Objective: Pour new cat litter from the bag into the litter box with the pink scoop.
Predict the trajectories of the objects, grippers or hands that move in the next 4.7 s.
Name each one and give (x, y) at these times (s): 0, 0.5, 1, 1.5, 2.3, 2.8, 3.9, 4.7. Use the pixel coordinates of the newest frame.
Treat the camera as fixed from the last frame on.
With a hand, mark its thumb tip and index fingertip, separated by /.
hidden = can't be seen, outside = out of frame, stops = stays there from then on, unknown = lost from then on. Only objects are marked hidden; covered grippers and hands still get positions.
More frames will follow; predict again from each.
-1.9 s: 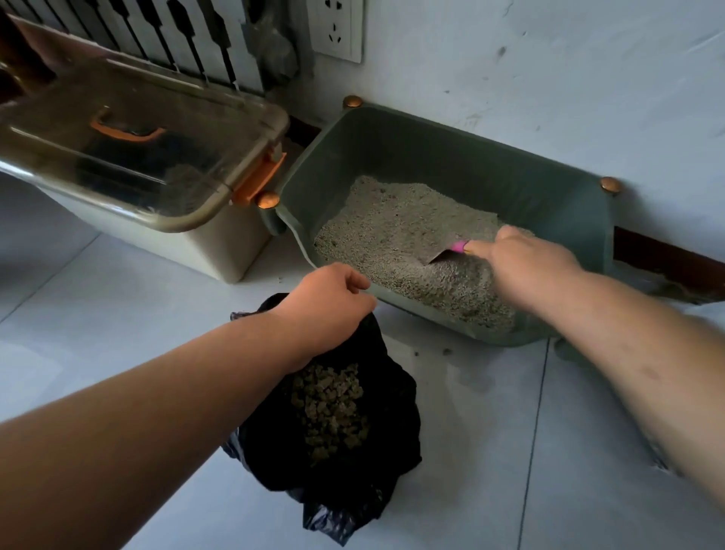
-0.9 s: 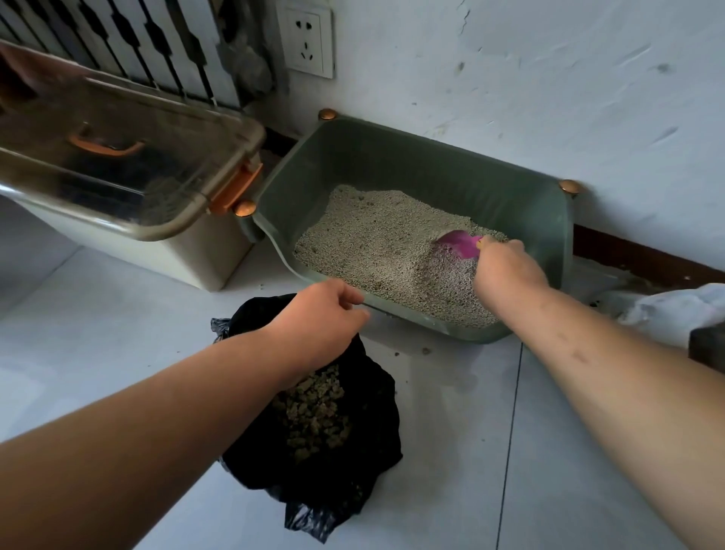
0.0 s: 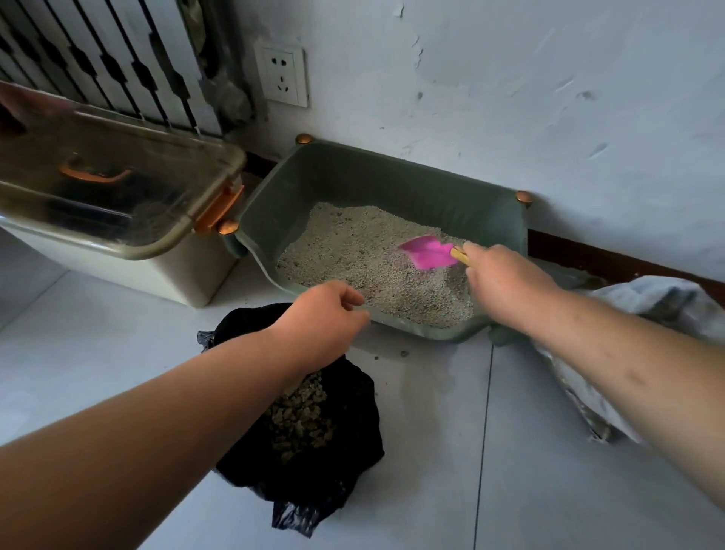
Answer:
pink scoop with wooden handle: (436, 253) (650, 324) outside (614, 340) (663, 361) (695, 391) (492, 276) (341, 260)
left hand: (369, 305)/(363, 295) (568, 358)/(558, 343) (580, 404)/(573, 386) (506, 396)/(507, 384) (548, 365)/(546, 357) (603, 351)/(591, 340) (375, 304)/(372, 300) (269, 325)/(274, 315)
right hand: (477, 270)/(468, 266) (722, 375)/(713, 387) outside (640, 350)/(631, 366) (698, 413)/(681, 392) outside (554, 292)/(533, 300) (388, 266)/(381, 279)

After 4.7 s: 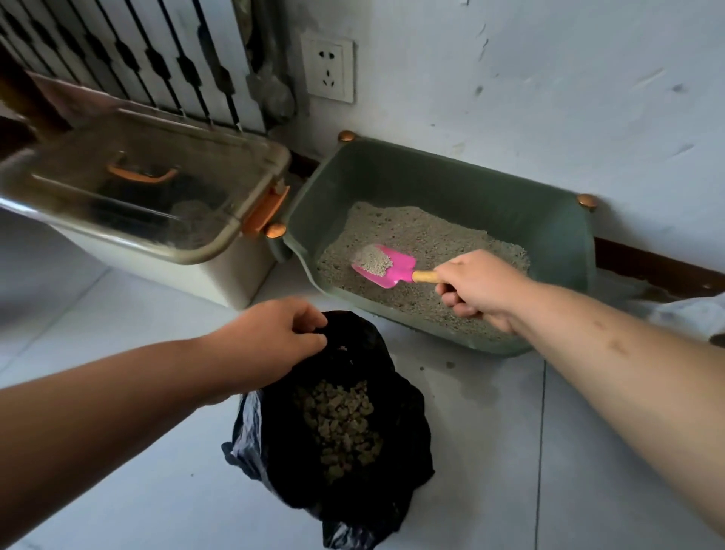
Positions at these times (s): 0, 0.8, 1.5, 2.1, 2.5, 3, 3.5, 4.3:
pink scoop with wooden handle: (394, 269) (426, 259) (449, 305) (481, 290) (523, 270) outside outside (691, 343)
left hand: (326, 339)/(329, 327) (304, 338)/(308, 323) (335, 352)/(338, 333) (363, 364)/(364, 344) (438, 373)/(436, 351) (580, 446)/(576, 425) (608, 454)/(622, 444) (561, 423)/(564, 408)
right hand: (444, 276)/(438, 290) (452, 268)/(454, 278) (496, 307)/(494, 317) (527, 324)/(513, 311) (568, 288)/(588, 324) outside outside (710, 363)/(697, 364)

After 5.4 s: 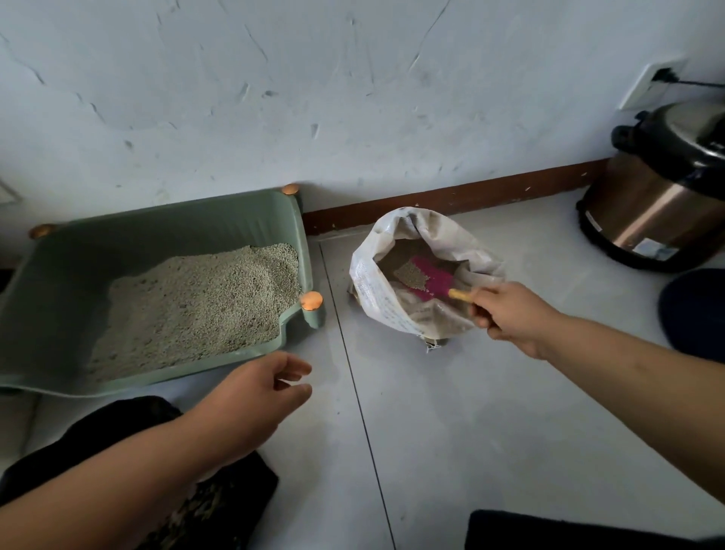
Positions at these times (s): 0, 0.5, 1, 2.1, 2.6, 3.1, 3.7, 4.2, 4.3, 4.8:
pink scoop with wooden handle: (434, 281) (405, 257) (392, 273) (423, 297) (424, 283) (412, 275) (305, 276) (168, 327) (146, 336) (90, 316)
left hand: (310, 385)/(314, 369) (293, 379)/(298, 364) (284, 388)/(289, 373) (318, 370)/(323, 357) (323, 366)/(325, 352) (319, 365)/(320, 349) (243, 373)/(243, 359) (72, 437)/(83, 421) (39, 444)/(49, 427) (3, 460)/(13, 443)
right hand: (468, 298)/(465, 306) (424, 258)/(429, 266) (409, 282)/(407, 284) (483, 325)/(464, 316) (484, 313)/(465, 305) (482, 302)/(459, 295) (378, 285)/(357, 282) (230, 322)/(221, 325) (205, 329)/(196, 334) (144, 318)/(136, 322)

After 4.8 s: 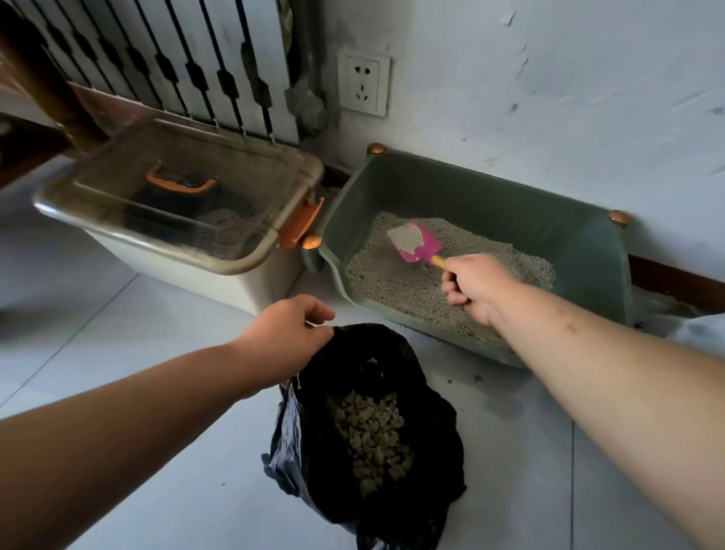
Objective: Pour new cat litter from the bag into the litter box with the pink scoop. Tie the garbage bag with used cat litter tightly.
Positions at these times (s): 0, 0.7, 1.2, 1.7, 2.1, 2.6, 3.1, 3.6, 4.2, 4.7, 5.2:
pink scoop with wooden handle: (423, 247) (447, 275) (649, 293) outside (722, 406) outside stops
black garbage bag: (369, 437) (369, 437) (369, 437) (369, 437) (369, 437) (369, 437) (364, 442) (392, 427) (377, 418) (387, 411) (411, 439)
left hand: (330, 327)/(334, 316) (345, 349)/(348, 334) (500, 403)/(502, 374) (564, 451)/(565, 422) (539, 439)/(539, 411) (394, 356)/(396, 320) (333, 408)/(322, 421) (309, 315)/(285, 342) (480, 320)/(446, 314) (536, 265)/(523, 261) (673, 395)/(658, 276)
right hand: (443, 270)/(440, 271) (488, 290)/(481, 290) outside/(701, 358) outside outside (534, 492)/(550, 510) (402, 455)/(407, 439) (481, 410)/(475, 393) (499, 311)/(503, 312) (443, 283)/(432, 284) (476, 296)/(446, 275)

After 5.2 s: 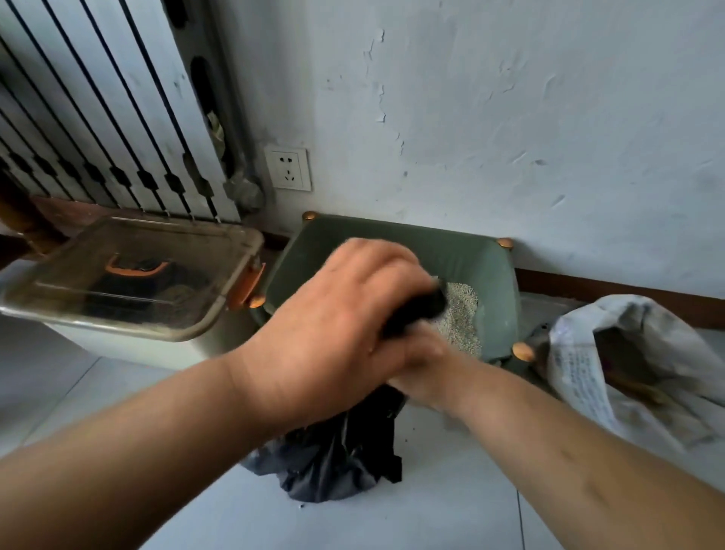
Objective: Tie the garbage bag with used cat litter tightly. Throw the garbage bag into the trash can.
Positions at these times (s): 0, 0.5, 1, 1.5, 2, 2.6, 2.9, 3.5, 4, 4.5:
black garbage bag: (334, 442) (330, 428) (321, 426) (320, 441) (333, 445) (326, 426) (349, 407) (633, 275) hidden hidden
left hand: (444, 356)/(436, 287) (367, 348)/(363, 379) (269, 320)/(280, 326) (281, 346)/(279, 365) (337, 440)/(348, 390) (338, 433)/(348, 412) (356, 416)/(370, 409) (506, 215)/(529, 219) unknown
right hand: (355, 320)/(340, 309) (379, 344)/(362, 342) (389, 353)/(400, 377) (421, 376)/(439, 409) (366, 392)/(371, 347) (360, 439)/(359, 405) (388, 428)/(398, 392) outside unknown

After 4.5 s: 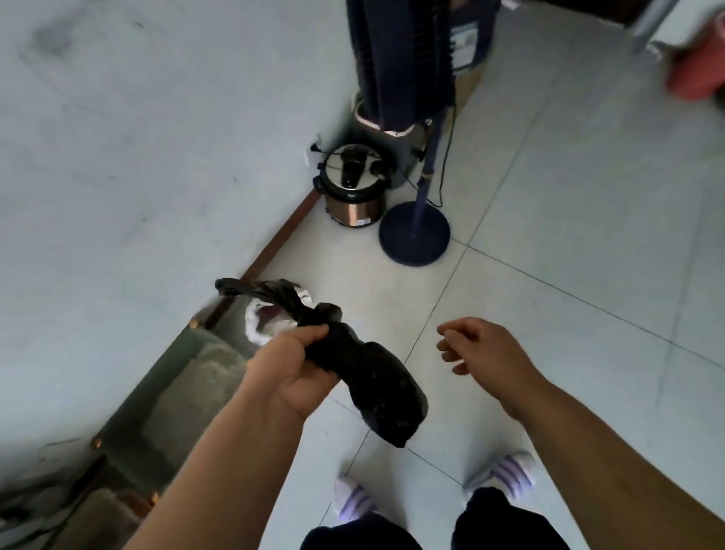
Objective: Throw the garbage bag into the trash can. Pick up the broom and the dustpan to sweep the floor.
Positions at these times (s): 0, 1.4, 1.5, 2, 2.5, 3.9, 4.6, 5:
black garbage bag: (362, 372) outside outside outside outside outside outside outside
left hand: (331, 334)/(343, 318) outside outside outside outside outside outside outside
right hand: (450, 332)/(437, 331) outside outside outside outside outside outside outside

